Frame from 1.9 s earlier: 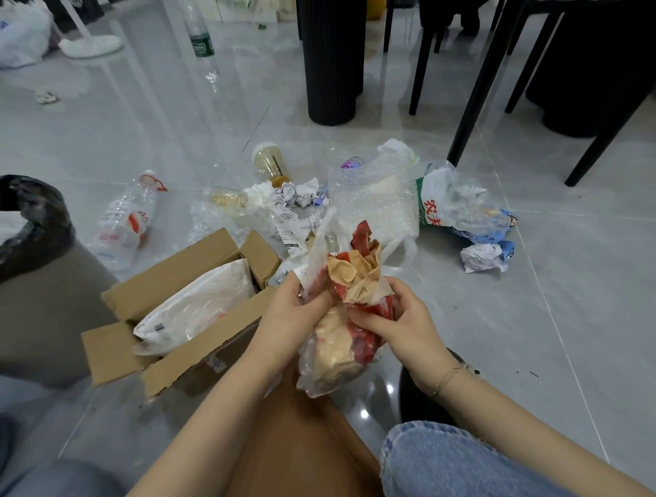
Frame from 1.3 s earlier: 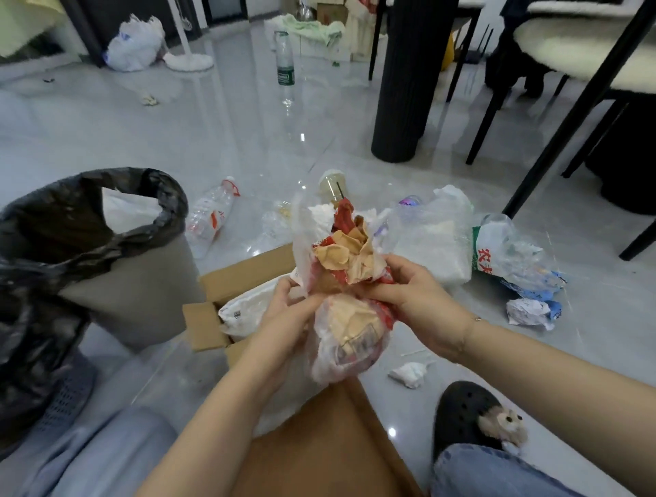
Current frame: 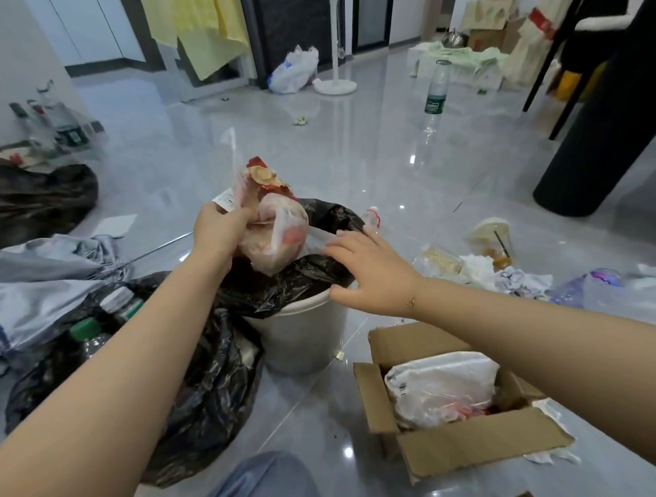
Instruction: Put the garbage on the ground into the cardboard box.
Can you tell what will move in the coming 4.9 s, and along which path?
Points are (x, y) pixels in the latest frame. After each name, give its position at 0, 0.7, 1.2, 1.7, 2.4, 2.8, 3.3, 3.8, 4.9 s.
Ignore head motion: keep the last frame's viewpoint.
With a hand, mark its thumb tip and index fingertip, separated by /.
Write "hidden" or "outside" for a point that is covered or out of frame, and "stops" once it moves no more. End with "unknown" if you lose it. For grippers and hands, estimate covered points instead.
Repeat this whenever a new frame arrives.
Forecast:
plastic bag with red and tan wrappers: (271, 220) (284, 254) (279, 259) (273, 249) stops
gray trash bin with black liner: (297, 292) (294, 289) (294, 287) (294, 290) (279, 275) stops
small crumpled white tissue: outside outside outside outside outside outside outside (594, 394) (511, 407)
twisted white tissue: (554, 454) (554, 454) (554, 454) (554, 454) (554, 454) (554, 454) (572, 467) (575, 431) (487, 405)
left hand: (260, 215)/(248, 210) (277, 261)/(257, 245) (283, 300)/(301, 283) (307, 263)/(318, 258) (568, 416)/(599, 413) outside/(634, 496) (558, 465)/(559, 455) (571, 441)/(589, 434) (486, 401)/(493, 398)
right hand: (328, 283)/(321, 255) (363, 300)/(364, 302) (367, 304)/(368, 309) (388, 313)/(373, 299) (646, 441)/(618, 421) outside outside (606, 402)/(596, 396) (524, 403)/(522, 414)

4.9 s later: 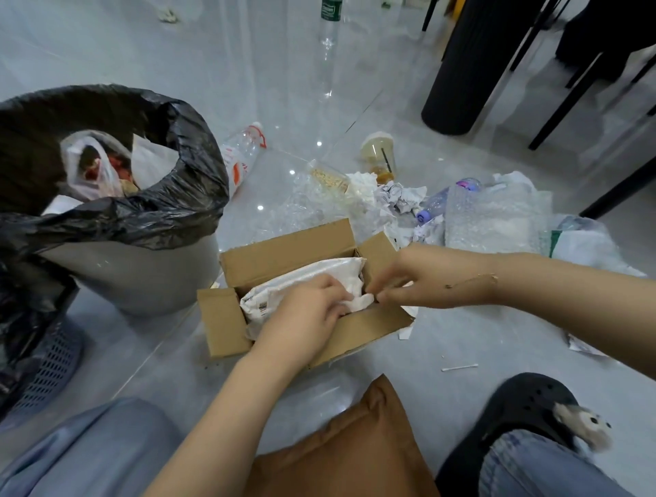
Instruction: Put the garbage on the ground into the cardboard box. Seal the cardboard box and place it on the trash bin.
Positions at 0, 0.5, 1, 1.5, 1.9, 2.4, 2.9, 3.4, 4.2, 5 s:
cardboard box: (302, 297) (302, 297) (302, 297) (302, 310) (298, 302) (294, 310) (296, 304) (304, 305) (303, 304) (300, 309)
large white tissue: (408, 323) (408, 323) (407, 290) (390, 230) (267, 304) (254, 322) (265, 313) (270, 306) (293, 313) (293, 313)
left hand: (343, 302)/(353, 298) (365, 306)/(358, 309) (353, 303)/(347, 308) (263, 310)/(276, 301) (235, 310)/(215, 279) (226, 314)/(205, 275) (233, 308)/(210, 269) (237, 307)/(208, 268) (239, 298)/(185, 274) (235, 344)/(268, 295)
right hand: (371, 296)/(372, 307) (410, 311)/(397, 301) (402, 319)/(400, 301) (401, 268)/(395, 235) (309, 304)/(288, 312) (252, 339)/(270, 360) (260, 339)/(275, 350) (253, 356)/(250, 341) (319, 305)/(325, 302) (349, 360)/(342, 301)

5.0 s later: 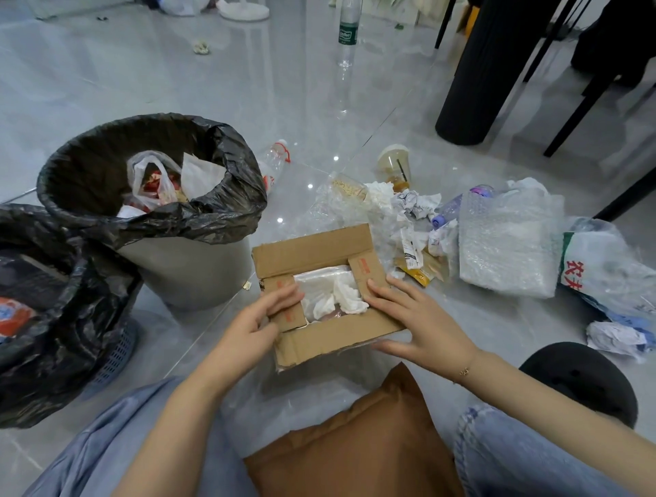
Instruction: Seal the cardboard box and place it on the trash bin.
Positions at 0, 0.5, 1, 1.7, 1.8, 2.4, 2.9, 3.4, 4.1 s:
cardboard box: (326, 299) (323, 296) (332, 311) (332, 315) (332, 313) (335, 312) (340, 311) (341, 330) (306, 374)
white cotton swab: (474, 361) (474, 361) (474, 361) (474, 361) (474, 361) (474, 361) (474, 361) (476, 368) (314, 248)
left hand: (270, 329)/(298, 287) (330, 372)/(320, 291) (315, 319)/(307, 320) (309, 311)/(307, 290) (315, 313)/(312, 285) (330, 348)/(332, 289) (378, 315)/(348, 262) (371, 370)/(377, 294) (338, 338)/(329, 304)
right hand: (370, 344)/(363, 293) (370, 331)/(359, 319) (364, 315)/(388, 312) (368, 302)/(373, 281) (367, 312)/(364, 284) (363, 329)/(359, 286) (474, 345)/(465, 333) (466, 363)/(488, 364) (319, 225)/(320, 235)

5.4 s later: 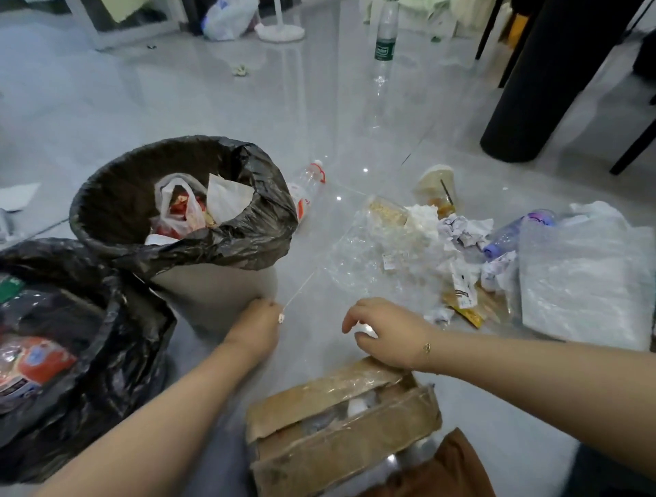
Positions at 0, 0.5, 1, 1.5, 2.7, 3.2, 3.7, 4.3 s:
tiny yellowish scrap: (281, 318) (284, 295) (291, 249) hidden hidden hidden hidden hidden
small white paper scrap: (439, 316) (439, 316) (439, 316) (439, 316) (427, 322) (404, 314) (389, 309) hidden
torn white printed label: (463, 284) (463, 284) (463, 284) (463, 284) (463, 284) (463, 284) (465, 284) (434, 311)
left hand: (274, 321)/(275, 324) (273, 316)/(277, 319) (281, 248)/(282, 246) (230, 194)/(228, 215) (376, 309)/(386, 306) (408, 319)/(405, 311) (386, 309)/(389, 310) (404, 301)/(405, 308)
right hand: (354, 327)/(340, 324) (350, 335)/(339, 335) (346, 347)/(338, 348) (346, 352)/(334, 351) (438, 323)/(438, 326) (414, 324)/(414, 329) (459, 313)/(466, 304) (448, 326)/(441, 319)

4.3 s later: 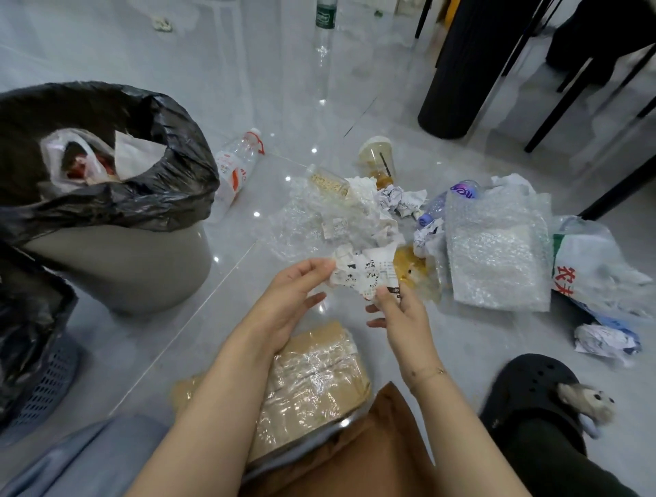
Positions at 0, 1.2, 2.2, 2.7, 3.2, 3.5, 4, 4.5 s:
torn white printed label: (367, 272) (419, 275) (362, 256) (88, 128) hidden hidden hidden hidden
bubble wrap bag: (498, 249) (513, 256) (423, 264) (284, 236) (262, 264) (352, 277) (361, 301) (327, 458)
left hand: (337, 262)/(338, 270) (393, 263)/(397, 266) (329, 242)/(327, 240) (84, 102)/(75, 101) (121, 117)/(132, 108) (302, 290)/(287, 191) (282, 337)/(252, 298) (267, 437)/(266, 390)
right hand: (381, 285)/(374, 280) (496, 303)/(502, 308) (449, 247)/(450, 205) (275, 154)/(249, 135) (293, 203)/(270, 191) (326, 231)/(309, 215) (428, 345)/(400, 213) (454, 439)/(426, 427)

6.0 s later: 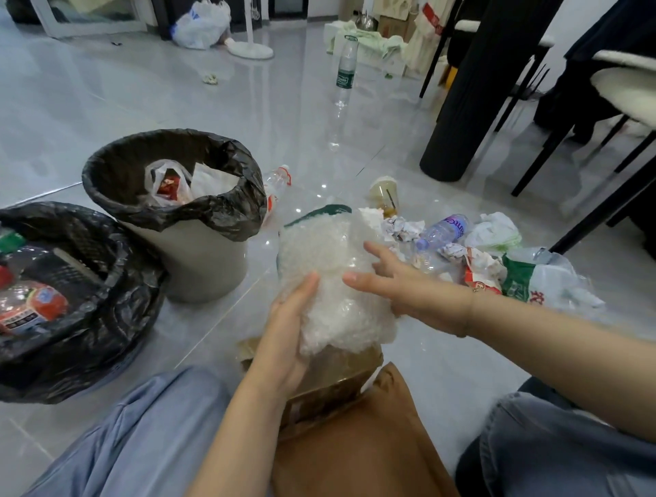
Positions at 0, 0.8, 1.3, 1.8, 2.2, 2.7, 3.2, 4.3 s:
gray trash bin with black liner: (179, 215) (184, 211) (203, 210) (198, 204) (206, 205) (196, 208) stops
bubble wrap bag: (333, 282) (268, 129) (176, 177) (215, 200) (196, 190) (196, 190) (196, 190) hidden
crumpled paper ball: (395, 297) (395, 297) (395, 297) (395, 297) (395, 297) (395, 297) (395, 297) (373, 270)
left hand: (320, 273)/(333, 269) (195, 207)/(189, 207) (180, 210)/(186, 216) (182, 211)/(188, 211) (203, 211)/(201, 217) (256, 220)/(259, 207) (324, 258)/(332, 250) (385, 264)/(384, 254)
right hand: (341, 277)/(356, 241) (276, 142)/(297, 127) (190, 184)/(181, 160) (209, 215)/(212, 218) (220, 150)/(210, 147) (339, 189)/(323, 193) (385, 242)/(379, 245) (419, 257)/(415, 255)

